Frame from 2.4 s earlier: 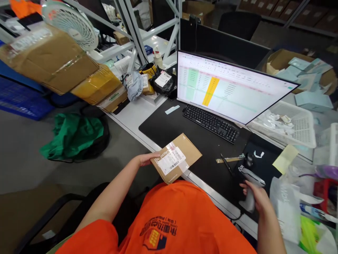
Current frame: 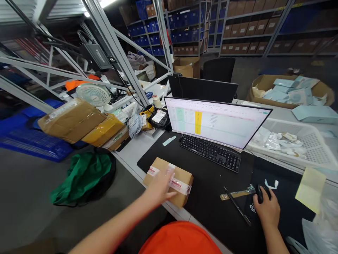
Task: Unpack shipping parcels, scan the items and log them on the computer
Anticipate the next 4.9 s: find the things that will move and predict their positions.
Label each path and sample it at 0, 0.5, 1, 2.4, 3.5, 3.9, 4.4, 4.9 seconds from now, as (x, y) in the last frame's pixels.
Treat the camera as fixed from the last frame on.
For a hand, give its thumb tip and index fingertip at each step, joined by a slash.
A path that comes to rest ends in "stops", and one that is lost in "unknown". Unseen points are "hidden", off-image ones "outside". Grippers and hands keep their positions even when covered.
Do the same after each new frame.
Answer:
small brown cardboard shipping box: (169, 181) (167, 180) (162, 180) (156, 186) (148, 190) (148, 187) (152, 188) (148, 190)
black utility knife: (238, 206) (238, 206) (235, 202) (205, 168) (150, 179) (156, 151) (153, 187) (161, 143)
left hand: (171, 194)/(174, 170) (177, 202)/(179, 187) (157, 189)/(159, 182) (148, 208)/(151, 204) (136, 217)/(142, 212) (137, 216)/(138, 208) (146, 211)/(141, 194) (135, 209)/(132, 195)
right hand: (256, 194)/(261, 187) (256, 194)/(261, 187) (239, 209)/(243, 202) (205, 176)/(209, 174) (148, 180)/(151, 181) (156, 149)/(157, 151) (149, 187)/(157, 179) (157, 144)/(163, 144)

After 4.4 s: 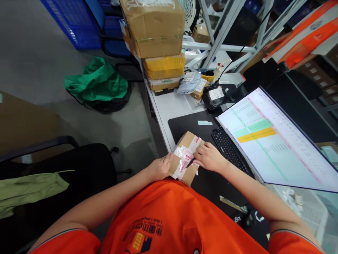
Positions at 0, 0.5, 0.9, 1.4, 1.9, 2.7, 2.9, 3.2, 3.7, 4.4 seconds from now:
small brown cardboard shipping box: (186, 158) (185, 158) (179, 151) (194, 153) (194, 153) (196, 156) (195, 155) (195, 155) (191, 154) (199, 154)
black utility knife: (192, 160) (214, 127) (207, 143) (209, 176) (213, 180) (222, 159) (220, 165) hidden hidden hidden
left hand: (171, 170)/(175, 155) (165, 163)/(170, 152) (160, 138)/(165, 138) (189, 130)/(190, 129) (185, 156)/(186, 152) (197, 163)/(193, 158) (197, 161)/(193, 158) (198, 159)/(194, 158) (189, 173)/(188, 161) (199, 143)/(190, 144)
right hand: (193, 160)/(197, 156) (214, 126)/(214, 129) (200, 145)/(202, 149) (201, 172)/(202, 178) (217, 186)/(211, 179) (230, 165)/(228, 161) (226, 169)/(225, 168) (212, 166)/(216, 158) (203, 160)/(203, 149) (208, 151)/(212, 142)

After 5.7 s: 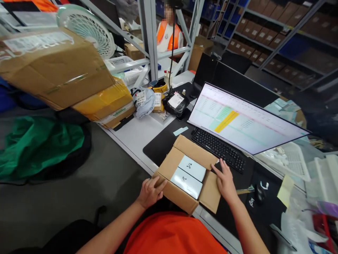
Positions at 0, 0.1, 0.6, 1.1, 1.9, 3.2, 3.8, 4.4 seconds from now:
light blue product box: (192, 168) (192, 168) (192, 168) (189, 163) (187, 164) (234, 212) (228, 217) (228, 217)
light blue product box: (186, 183) (186, 183) (186, 183) (186, 183) (186, 183) (195, 168) (253, 200) (269, 222)
left hand: (159, 188)/(166, 182) (161, 184)/(167, 181) (172, 177)/(168, 161) (156, 153)/(159, 153) (177, 191)/(178, 174) (182, 171)/(184, 154) (220, 199)/(217, 180) (172, 170)/(173, 170)
right hand: (219, 178)/(210, 164) (216, 178)/(209, 165) (203, 178)/(198, 170) (200, 175)/(197, 163) (198, 177)/(196, 161) (248, 230)/(240, 226) (258, 222)/(249, 204) (263, 240)/(282, 235)

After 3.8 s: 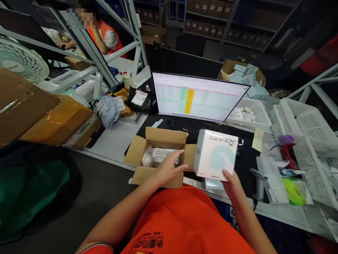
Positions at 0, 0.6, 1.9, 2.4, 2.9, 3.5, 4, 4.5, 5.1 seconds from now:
small brown cardboard shipping box: (161, 159) (161, 159) (161, 158) (108, 142) (102, 140) stops
light blue product box: (213, 184) (213, 184) (213, 184) (213, 184) (213, 184) (213, 184) (213, 184) (215, 171) (214, 174)
light blue product box: (216, 155) (234, 166) (214, 169) (214, 169) (214, 169) (218, 169) (239, 174) (248, 177) (233, 176)
bubble-wrapped small white bottle: (148, 157) (150, 154) (124, 160) (71, 172) (128, 158) (165, 149) stops
flat white sachets in clear plastic: (166, 156) (166, 156) (152, 150) (186, 134) (178, 149) (182, 152) stops
left hand: (186, 165)/(184, 152) (153, 161)/(154, 161) (126, 162)/(121, 162) (89, 163)/(78, 162) unknown
right hand: (220, 169)/(218, 160) (233, 180)/(244, 171) (157, 149)/(155, 149) (186, 139)/(186, 135) (186, 148)/(183, 146) (220, 174)/(230, 164) (249, 181)/(249, 179) (263, 188)/(265, 188) (249, 187)/(248, 186)

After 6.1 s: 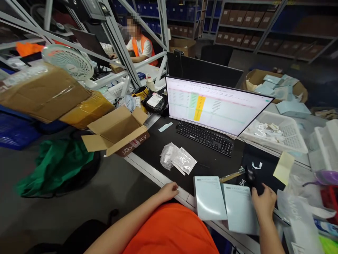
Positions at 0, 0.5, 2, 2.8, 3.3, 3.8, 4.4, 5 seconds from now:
gray handheld barcode scanner: (281, 224) hidden (193, 178) (194, 180) (215, 185) (243, 199) (278, 216) (278, 216)
bubble-wrapped small white bottle: (168, 155) (168, 155) (168, 155) (162, 148) (156, 151) stops
flat white sachets in clear plastic: (184, 161) (184, 161) (183, 159) (176, 156) (176, 156) (181, 157) (182, 158) (183, 160)
left hand: (181, 184)/(181, 182) (177, 192)/(177, 190) (175, 172)/(182, 161) (163, 157)/(161, 148) (159, 154)/(152, 145) (180, 158)/(182, 151) (183, 163)/(186, 158) (184, 142)/(185, 139)

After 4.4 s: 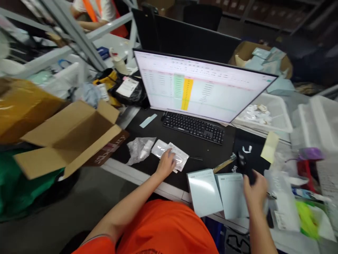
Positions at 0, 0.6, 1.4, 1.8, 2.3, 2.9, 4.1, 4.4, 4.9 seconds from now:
left hand: (174, 160)/(176, 154) (173, 136)/(174, 132) (177, 131)/(178, 125) (177, 131)/(177, 125) (177, 131)/(177, 124) (177, 131)/(177, 124) (177, 131)/(176, 124) (177, 131)/(175, 124) (177, 130)/(174, 121)
right hand: (247, 176)/(253, 170) (218, 141)/(215, 137) (217, 143)/(216, 139) (209, 143)/(209, 139) (204, 147)/(204, 140) (237, 162)/(246, 156) (238, 161)/(241, 155) stops

